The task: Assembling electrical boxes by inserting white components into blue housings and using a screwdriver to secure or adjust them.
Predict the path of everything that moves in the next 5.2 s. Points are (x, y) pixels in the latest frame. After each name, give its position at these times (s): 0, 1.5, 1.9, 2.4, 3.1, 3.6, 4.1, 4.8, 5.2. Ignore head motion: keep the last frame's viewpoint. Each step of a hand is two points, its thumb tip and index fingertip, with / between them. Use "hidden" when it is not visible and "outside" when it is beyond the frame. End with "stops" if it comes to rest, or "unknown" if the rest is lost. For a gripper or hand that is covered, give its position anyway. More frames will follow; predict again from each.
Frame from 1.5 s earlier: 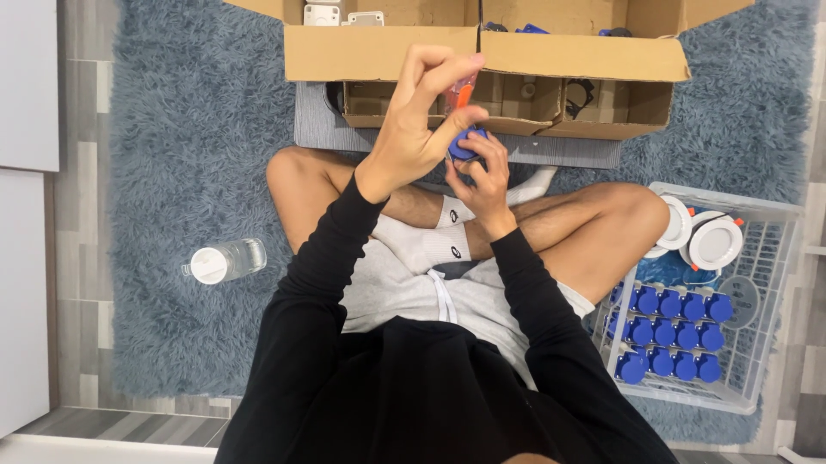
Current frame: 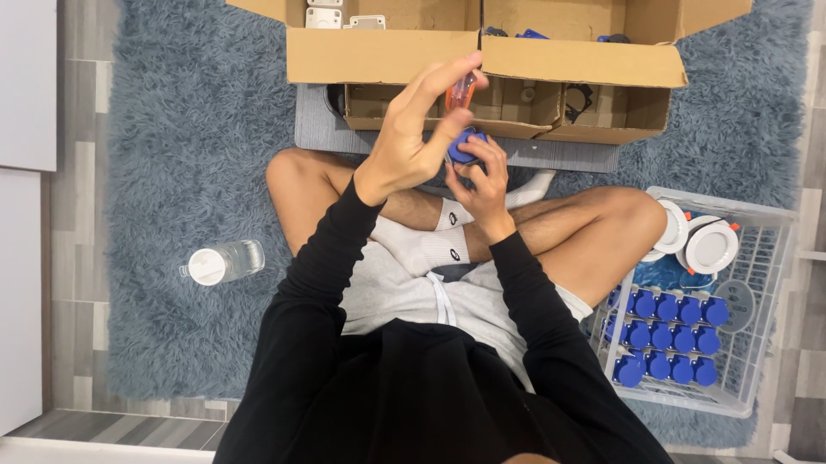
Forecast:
orange-handled screwdriver: (460, 94) (456, 96) (459, 101) (457, 103) (457, 98) (460, 98) (459, 101) (462, 99) (426, 159)
left hand: (471, 115)/(477, 63) (471, 109)/(478, 70) (480, 119)/(478, 76) (476, 120)/(475, 77) (469, 113)/(468, 67) (478, 120)/(473, 71) (471, 117)/(472, 72) (468, 117)/(471, 65) (442, 175)/(423, 124)

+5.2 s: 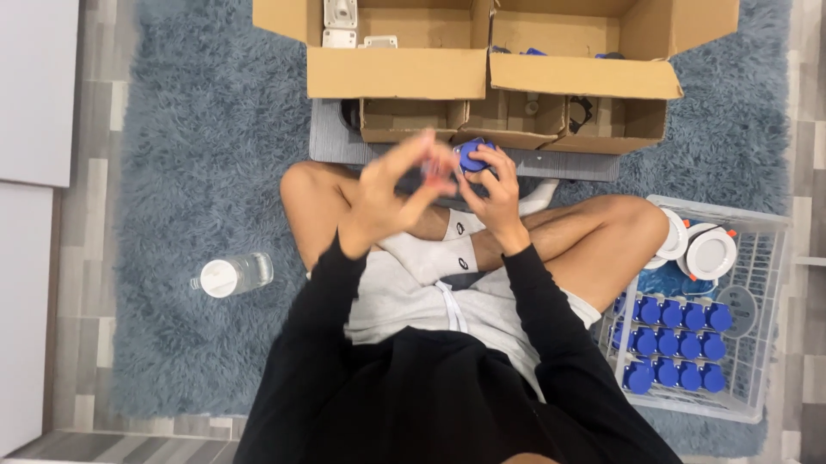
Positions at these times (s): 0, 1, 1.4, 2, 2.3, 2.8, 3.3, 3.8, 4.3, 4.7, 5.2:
orange-handled screwdriver: (436, 171) (461, 223) (499, 217) stops
assembled blue and white socket box: (474, 157) (470, 164) (475, 158) (475, 162) (475, 158) (476, 168) (492, 212) (477, 230) (461, 242) (462, 237) (455, 241)
left hand: (455, 186)/(441, 137) (461, 276)/(469, 266) (451, 315)/(447, 303) (349, 316)/(335, 303) (382, 384)/(355, 361) (357, 436)/(330, 400) (418, 216)/(414, 209) (437, 220)/(439, 212) (440, 226)/(459, 236) (449, 246)/(447, 218) (447, 245)/(450, 217)
right hand: (459, 175)/(468, 180) (457, 176)/(486, 151) (460, 169)/(489, 146) (461, 173)/(488, 149) (460, 172)/(487, 147) (464, 179)/(489, 155) (487, 230)/(516, 197) (478, 252)/(504, 215) (460, 264)/(479, 222) (463, 256)/(474, 215) (455, 264)/(465, 216)

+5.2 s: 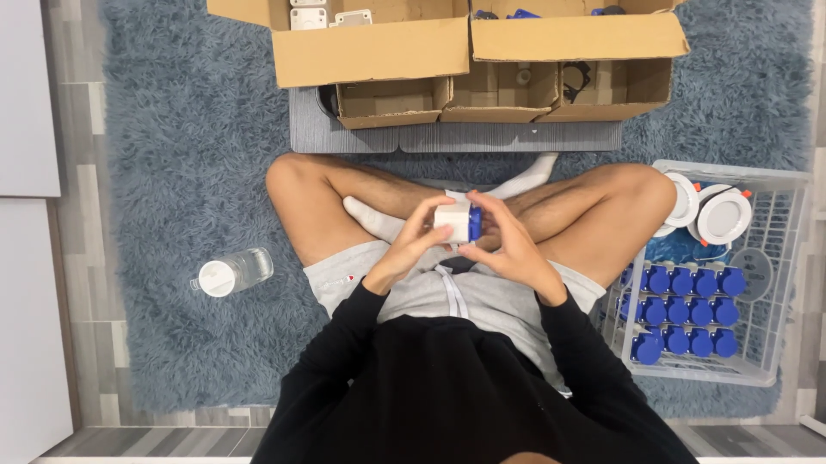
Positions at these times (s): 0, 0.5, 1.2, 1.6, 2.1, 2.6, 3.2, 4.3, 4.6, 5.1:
assembled blue and white socket box: (458, 223) (468, 220) (469, 220) (467, 224) (468, 226) (462, 227) (467, 230) (470, 224) (502, 226) (730, 323)
left hand: (451, 228)/(453, 197) (459, 235)/(456, 198) (463, 246)/(458, 205) (465, 240)/(459, 198) (466, 250)/(460, 204) (461, 236)/(458, 196) (460, 239)/(460, 196) (464, 232)/(466, 204) (474, 230)/(473, 200) (489, 206)/(490, 192)
right hand: (459, 247)/(468, 196) (465, 239)/(471, 199) (472, 227)/(469, 201) (467, 243)/(473, 200) (474, 232)/(469, 203) (460, 250)/(463, 205) (466, 246)/(468, 211) (466, 244)/(468, 212) (496, 244)/(507, 220) (705, 302)/(731, 306)

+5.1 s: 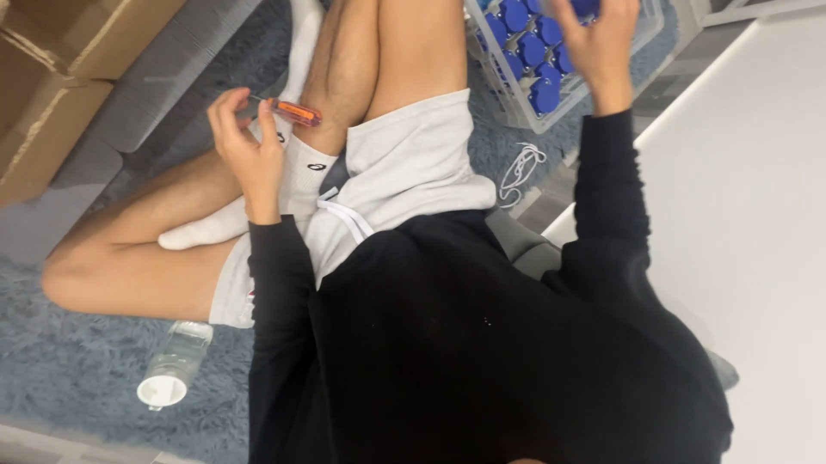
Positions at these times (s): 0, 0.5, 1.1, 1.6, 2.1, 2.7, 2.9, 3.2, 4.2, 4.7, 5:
assembled blue and white socket box: (581, 8) (562, 75) (547, 104) stops
blue socket cover with black terminal block: outside outside outside outside outside outside outside (121, 136) (151, 141) (134, 123) (151, 121)
left hand: (268, 107)/(250, 92) (266, 109)/(250, 101) (274, 113)/(260, 102) (277, 114)/(265, 105) (277, 115)/(263, 102) (264, 118)/(251, 106) (252, 139)/(236, 120) (182, 167)/(71, 104) (193, 135)/(121, 128) (183, 136)/(117, 96) (197, 126)/(157, 107)
right hand: (551, 1)/outside (544, 79)/(549, 55) (536, 30)/(545, 10) outside outside outside outside (161, 165)/(98, 136) outside outside outside

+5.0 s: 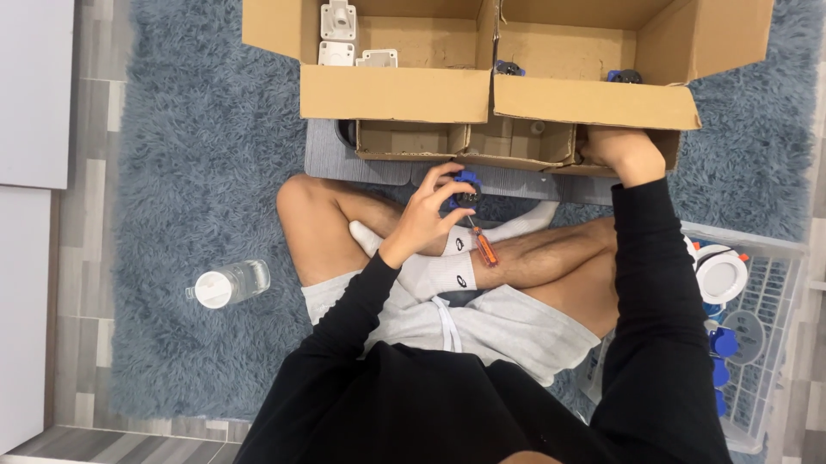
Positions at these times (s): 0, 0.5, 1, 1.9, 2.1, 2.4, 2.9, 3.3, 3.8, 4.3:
black rubber gasket: hidden (598, 125) (571, 178) (474, 227) (477, 227) (479, 217) (475, 188) stops
left hand: (472, 211)/(475, 190) (475, 206)/(469, 180) (483, 202)/(472, 169) (468, 228)/(468, 216) (469, 230)/(473, 224) (464, 217)/(470, 220) (460, 196)/(467, 198) (459, 194)/(465, 194) (463, 193)/(465, 194) (462, 201)/(461, 202)
right hand: (595, 142)/(599, 141) (611, 138)/(601, 115) (583, 185)/(578, 177) (486, 231)/(483, 224) (487, 228)/(483, 223) (492, 220)/(492, 219) (486, 196)/(486, 194) (484, 193)/(484, 191) (485, 192)/(484, 192) (486, 198)/(484, 199)

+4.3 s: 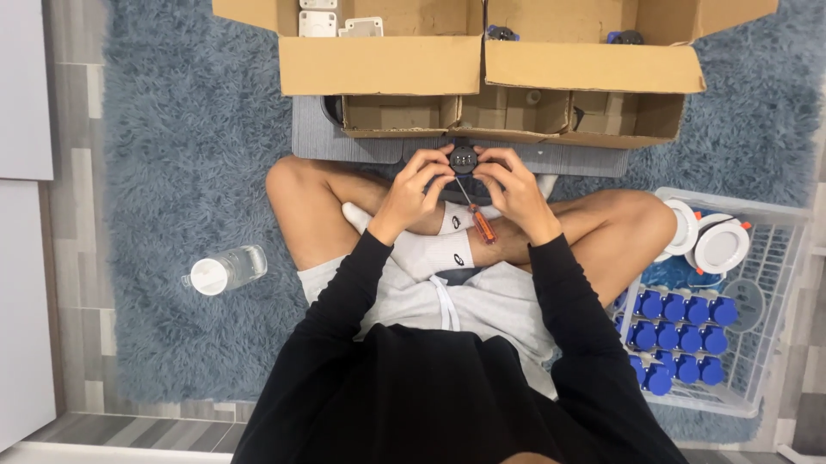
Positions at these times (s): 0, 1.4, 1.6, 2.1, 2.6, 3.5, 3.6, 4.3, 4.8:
blue socket cover with black terminal block: (463, 160) (464, 179) (466, 178) (462, 190) (413, 182) (389, 183) (389, 183) (399, 179) (425, 187)
black rubber gasket: (463, 160) (467, 182) (468, 182) (463, 194) (422, 187) (404, 185) (404, 186) (405, 180) (420, 187)
white plastic socket housing: (363, 28) (363, 28) (363, 28) (363, 28) (363, 28) (364, 11) (364, 3) (459, 164) (486, 196)
left hand: (452, 174)/(452, 175) (464, 199)/(454, 163) (465, 200)/(457, 163) (451, 189)/(454, 180) (406, 185)/(419, 155) (391, 193)/(395, 161) (391, 194)/(394, 161) (403, 197)/(394, 153) (421, 207)/(406, 161)
right hand: (477, 171)/(475, 172) (482, 177)/(484, 169) (484, 178)/(487, 169) (477, 185)/(481, 177) (430, 171)/(428, 155) outside/(389, 7) outside (459, 193)/(476, 149) (475, 217)/(502, 200)

